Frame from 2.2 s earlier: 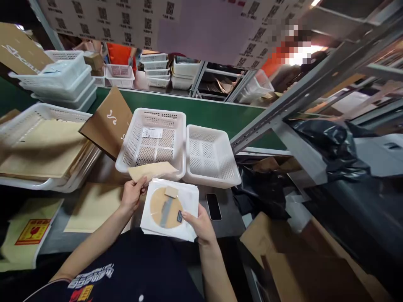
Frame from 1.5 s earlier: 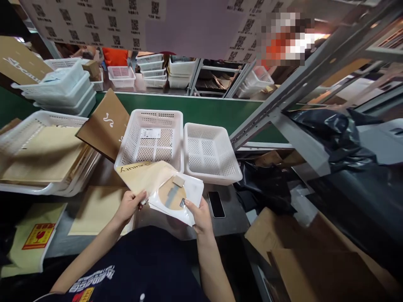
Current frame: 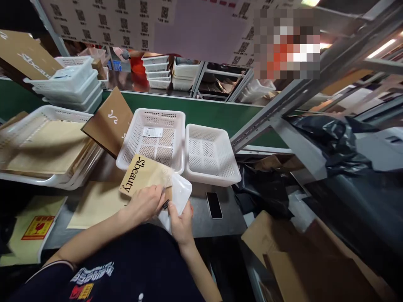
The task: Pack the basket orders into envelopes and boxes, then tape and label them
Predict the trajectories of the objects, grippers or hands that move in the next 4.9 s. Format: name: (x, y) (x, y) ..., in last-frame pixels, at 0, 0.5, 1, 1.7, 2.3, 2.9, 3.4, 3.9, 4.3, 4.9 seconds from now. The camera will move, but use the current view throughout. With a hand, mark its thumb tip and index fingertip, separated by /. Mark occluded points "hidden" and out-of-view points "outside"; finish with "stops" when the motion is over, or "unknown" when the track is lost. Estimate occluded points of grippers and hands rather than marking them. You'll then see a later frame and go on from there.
small yellow Sbeauty envelope: (145, 179) (161, 198) (151, 220) (137, 222) (134, 228) (155, 228) (146, 227) hidden hidden hidden
plain yellow padded mailer: (100, 205) (100, 205) (100, 205) (100, 205) (100, 205) (99, 206) (121, 198) (119, 201) (120, 197) (112, 197)
left hand: (164, 194)/(161, 197) (162, 205)/(159, 210) (139, 226)/(141, 212) (139, 225)/(140, 225) (145, 259)/(148, 267) (128, 210)/(127, 206) (134, 215)/(135, 215) (116, 221)/(116, 210) (115, 213)/(116, 202) (129, 224)/(129, 205)
right hand: (169, 201)/(172, 193) (168, 211)/(182, 186) (171, 215)/(162, 215) (136, 225)/(137, 224) (157, 227)/(149, 234) (156, 229)/(158, 226) (145, 222)/(146, 220) unknown

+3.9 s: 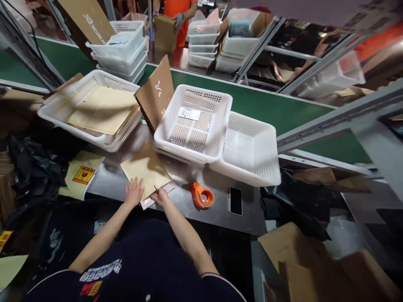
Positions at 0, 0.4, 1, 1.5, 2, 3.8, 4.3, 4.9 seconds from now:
white shipping label: (190, 113) (190, 113) (190, 113) (190, 113) (190, 113) (188, 109) (181, 171) (180, 196)
left hand: (143, 188)/(143, 179) (142, 182)/(143, 172) (155, 193)/(157, 177) (96, 232)/(97, 231) (139, 192)/(139, 186) (145, 176)/(152, 170) (171, 164)/(168, 167) (168, 194)/(163, 195)

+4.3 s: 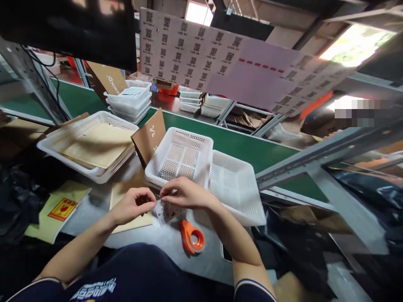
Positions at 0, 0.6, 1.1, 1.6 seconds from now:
white shipping label: (166, 210) (164, 238) (133, 241) (129, 217)
left hand: (156, 203)/(154, 204) (151, 235)/(147, 237) (134, 229)/(132, 229) (126, 253)/(120, 257)
right hand: (162, 199)/(158, 202) (158, 229)/(155, 231) (134, 234)/(126, 228) (135, 202)/(134, 204)

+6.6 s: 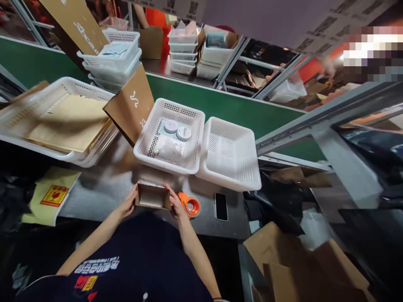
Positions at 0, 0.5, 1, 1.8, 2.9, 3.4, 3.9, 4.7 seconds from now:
orange tape dispenser: (190, 205) (190, 205) (190, 205) (186, 195) hidden (156, 198) (157, 196) (165, 204)
small cardboard box: (153, 196) (150, 200) (150, 198) (155, 202) (144, 195) (145, 195) (144, 191) (138, 187)
left hand: (136, 187)/(141, 180) (137, 190)/(141, 187) (137, 201)/(139, 193) (144, 190)/(146, 184) (132, 183)/(130, 188) (140, 189)/(141, 189) (144, 197)/(148, 183) (145, 205)/(153, 192)
right hand: (170, 196)/(163, 186) (163, 196)/(162, 190) (160, 205)/(159, 198) (181, 202)/(180, 204) unknown

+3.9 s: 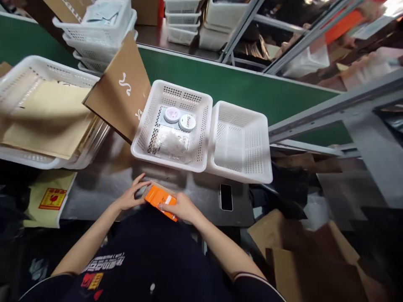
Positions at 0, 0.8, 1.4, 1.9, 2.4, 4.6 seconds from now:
orange tape dispenser: (161, 200) (172, 205) (171, 201) (198, 193) (200, 204) (200, 204)
small cardboard box: (147, 190) (140, 186) (138, 185) (162, 191) (145, 197) (145, 207)
pair of round white tins: (179, 118) (179, 118) (179, 118) (179, 118) (179, 118) (160, 122)
clear bubble wrap pouch: (172, 143) (172, 143) (172, 143) (172, 143) (173, 144) (110, 182)
left hand: (148, 200)/(151, 183) (149, 206)/(157, 192) (150, 199)/(162, 198) (152, 205)/(160, 193) (125, 203)/(131, 189) (98, 180)/(98, 179)
right hand: (160, 207)/(162, 204) (173, 211)/(179, 213) (164, 204)/(173, 204) (193, 199)/(196, 198) (186, 151)/(185, 150) (155, 118)/(161, 117)

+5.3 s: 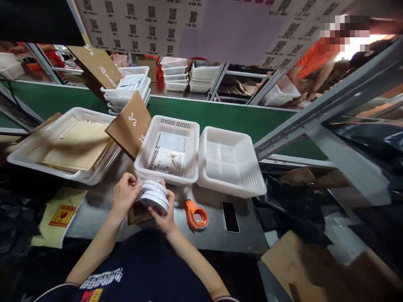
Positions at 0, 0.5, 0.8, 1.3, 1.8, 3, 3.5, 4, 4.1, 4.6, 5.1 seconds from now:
small cardboard box: (137, 215) (137, 215) (137, 215) (137, 215) (137, 215) (137, 215) (137, 215) (150, 209) stops
pair of round white tins: (154, 197) (153, 193) (159, 193) (169, 193) (152, 189) (147, 213) (153, 213) (158, 212) (158, 212) hidden hidden
clear bubble wrap pouch: (146, 186) (148, 188) (158, 191) (168, 193) (153, 188) (147, 213) (153, 212) (158, 212) (158, 212) hidden hidden
small clear packet with beige tool: (175, 161) (175, 161) (175, 161) (175, 161) (175, 161) (175, 161) (175, 161) (173, 159) (173, 158) (141, 208) (140, 209)
left hand: (139, 184)/(136, 183) (146, 179)/(147, 178) (155, 186)/(156, 187) (163, 183)/(162, 187) (139, 181)/(138, 182) (146, 213)/(149, 211) (139, 219)/(145, 205) (153, 216)/(160, 212) (150, 212)/(157, 209) (136, 201)/(142, 202) (135, 204)/(142, 204)
right hand: (147, 208)/(159, 188) (156, 205)/(157, 182) (163, 203)/(160, 176) (168, 203)/(175, 183) (165, 189)/(164, 189) (150, 222)/(146, 216) (146, 225)/(143, 211) (174, 156)/(173, 153) (173, 158)/(172, 153) (140, 216)/(139, 207) (141, 216)/(140, 216)

